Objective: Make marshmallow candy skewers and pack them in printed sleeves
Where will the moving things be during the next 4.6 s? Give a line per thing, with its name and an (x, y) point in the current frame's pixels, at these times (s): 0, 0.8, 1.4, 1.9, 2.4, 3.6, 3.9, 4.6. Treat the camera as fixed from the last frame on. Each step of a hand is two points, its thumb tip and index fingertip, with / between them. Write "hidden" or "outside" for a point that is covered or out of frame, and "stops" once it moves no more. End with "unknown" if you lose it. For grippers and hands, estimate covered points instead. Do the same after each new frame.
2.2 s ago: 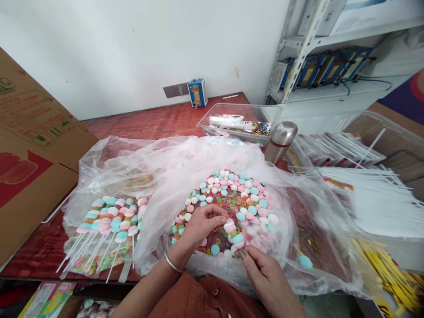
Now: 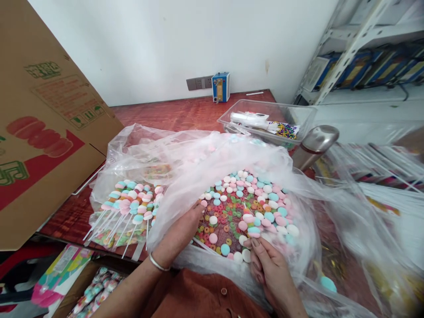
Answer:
marshmallow candy skewer: (251, 225) (251, 225) (253, 211) (245, 234) (247, 235) (238, 225) (237, 225) (224, 231)
pink and white marshmallow: hidden (207, 209) (239, 219) (228, 206) (230, 208) (231, 204) (231, 206) (218, 209)
left hand: (203, 212)/(210, 210) (210, 211)/(209, 213) (243, 227)/(240, 214) (233, 211)/(229, 201) (235, 215)/(230, 205) (230, 197)/(229, 201) (232, 198)/(235, 203) (222, 206)/(226, 210)
right hand: (253, 239)/(249, 247) (253, 239)/(245, 246) (242, 224)/(241, 228) (251, 251)/(246, 268) (252, 249)/(247, 264) (240, 243)/(232, 249) (240, 246)/(232, 247) (229, 253)/(219, 235)

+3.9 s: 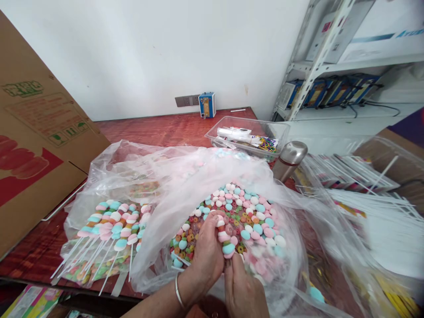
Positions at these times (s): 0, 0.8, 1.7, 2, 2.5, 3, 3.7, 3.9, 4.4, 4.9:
marshmallow candy skewer: (226, 242) (213, 245) (140, 236) (142, 220) stops
bunch of white sticks: (183, 261) (183, 261) (188, 270) (201, 240) (229, 287) (255, 306) (202, 246) (203, 254) (212, 255) (212, 255)
plastic bag of marshmallows and gummy rings: (222, 221) (222, 221) (222, 221) (224, 217) (221, 212) (218, 217) (216, 220) (222, 218) stops
pink and white marshmallow: (220, 222) (206, 226) (133, 228) (136, 224) (136, 224) (136, 224) hidden hidden hidden hidden
left hand: (220, 214)/(223, 219) (211, 223)/(215, 226) (137, 257)/(141, 248) (194, 293)/(196, 270) (176, 238)/(185, 232) (183, 276)/(196, 282) (179, 219)/(181, 225) (180, 216)/(182, 217) (188, 214)/(190, 212) (205, 227)/(210, 221)
right hand: (231, 263)/(223, 266) (220, 273)/(210, 254) (202, 278)/(203, 272) (219, 252)/(214, 253) (254, 275)/(236, 257) (258, 302)/(251, 307) (217, 260)/(211, 253) (220, 258)/(211, 247) (214, 261)/(214, 261) (222, 249)/(217, 252)

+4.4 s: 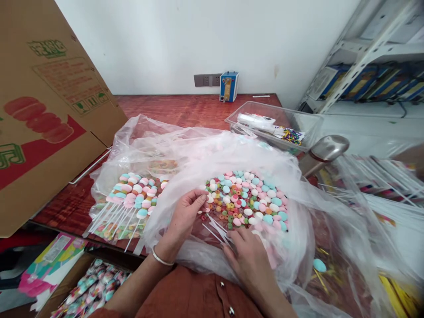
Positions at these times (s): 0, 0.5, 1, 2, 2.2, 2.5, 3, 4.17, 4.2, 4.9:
marshmallow skewer on white stick: (222, 227) (232, 221) (240, 214) (269, 215) (268, 217) (267, 217) (259, 210) (253, 210) (253, 210) (241, 222)
blue and white marshmallow: hidden hidden hidden hidden hidden hidden (234, 182) (248, 194) (248, 194) (242, 225)
left hand: (208, 196)/(209, 194) (227, 210)/(230, 205) (230, 199)/(235, 196) (227, 192)/(233, 194) (227, 179)/(229, 179) (234, 181)/(235, 179) (235, 186)/(235, 182) (254, 199)/(251, 190) (254, 200)/(251, 191) (238, 233)/(250, 220)
right hand: (228, 241)/(227, 241) (239, 232)/(234, 234) (248, 228)/(244, 225) (270, 219)/(257, 217) (270, 220)/(257, 219) (269, 219)/(256, 222) (263, 222)/(255, 211) (256, 222)/(248, 209) (256, 222)/(247, 210) (246, 230)/(243, 238)

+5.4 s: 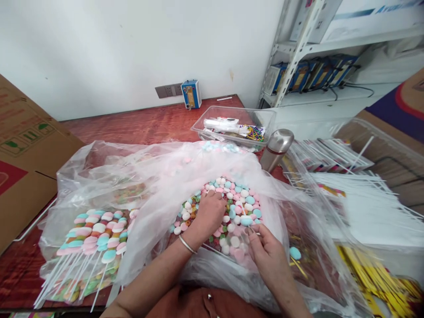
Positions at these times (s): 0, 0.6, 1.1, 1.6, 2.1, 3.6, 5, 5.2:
marshmallow skewer on white stick: (246, 222) (235, 226) (245, 222) (238, 226) (239, 225) (243, 221) (235, 226) (236, 223)
blue and white marshmallow: (246, 221) (235, 226) (245, 222) (238, 226) (239, 226) (243, 221) (235, 226) (238, 229)
orange gummy ring: hidden (227, 209) (243, 217) (237, 220) (237, 221) (241, 215) (233, 221) (232, 222)
pink marshmallow: hidden hidden hidden hidden hidden (224, 209) (231, 212) (235, 211)
left hand: (224, 205)/(225, 209) (229, 208)/(226, 209) (230, 204)/(232, 208) (231, 204)/(229, 206) (229, 215)/(233, 215) (226, 212)/(226, 211) (232, 212)/(233, 208) (233, 214)/(235, 210)
right hand: (247, 230)/(248, 239) (239, 232)/(241, 243) (246, 230)/(247, 239) (240, 234)/(241, 244) (242, 232)/(240, 242) (245, 230)/(242, 238) (238, 230)/(235, 239) unknown

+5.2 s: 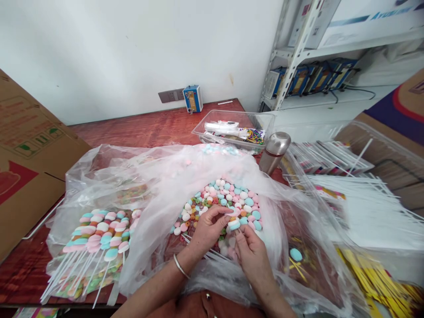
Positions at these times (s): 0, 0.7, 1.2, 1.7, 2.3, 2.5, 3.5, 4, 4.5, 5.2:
marshmallow skewer on white stick: (234, 224) (242, 238) (224, 233) (215, 243) (218, 237) (218, 236) (218, 233) (218, 235) (229, 224) (238, 224)
blue and white marshmallow: (236, 230) (246, 240) (226, 237) (217, 247) (220, 241) (220, 240) (220, 238) (222, 239) (230, 228) (241, 229)
orange gummy ring: (230, 223) (226, 228) (223, 231) (214, 242) (217, 235) (217, 235) (218, 233) hidden hidden hidden
pink marshmallow: (233, 213) (225, 221) (221, 226) (212, 238) (215, 231) (215, 230) (216, 231) (218, 233) (228, 223) (238, 222)
blue marshmallow: hidden hidden hidden hidden hidden hidden (214, 225) (214, 227) (226, 218) (235, 216)
left hand: (231, 215)/(232, 212) (236, 214)/(243, 228) (203, 225)/(206, 218) (201, 230)/(204, 227) (202, 223)/(207, 220) (204, 220)/(207, 221) (206, 217)/(210, 216) (211, 215)/(216, 220) (211, 201)/(216, 198) (204, 203)/(207, 203)

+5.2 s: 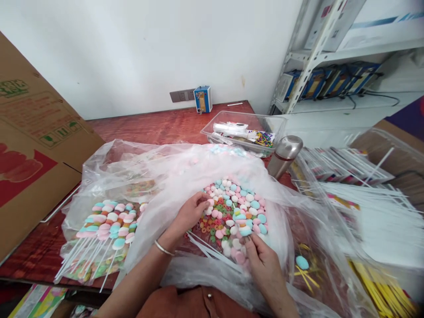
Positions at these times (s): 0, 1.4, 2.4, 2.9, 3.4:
marshmallow skewer on white stick: (243, 225) (237, 226) (230, 236) (230, 235) (227, 231)
blue and white marshmallow: (245, 231) (239, 231) (233, 243) (232, 242) (229, 237)
pink marshmallow: (242, 223) (237, 224) (228, 232) (228, 231) (226, 228)
blue marshmallow: (240, 217) (234, 218) (226, 227) (226, 226) (226, 223)
pink and white marshmallow: (210, 202) (205, 215) (214, 209) (218, 213) (220, 212)
left hand: (210, 202)/(212, 202) (205, 219)/(209, 217) (216, 212)/(215, 208) (219, 216)/(219, 214) (218, 217)/(224, 210)
right hand: (246, 237)/(240, 244) (241, 239)/(236, 244) (236, 253)/(235, 272) (233, 248)/(227, 260) (229, 243)/(221, 249)

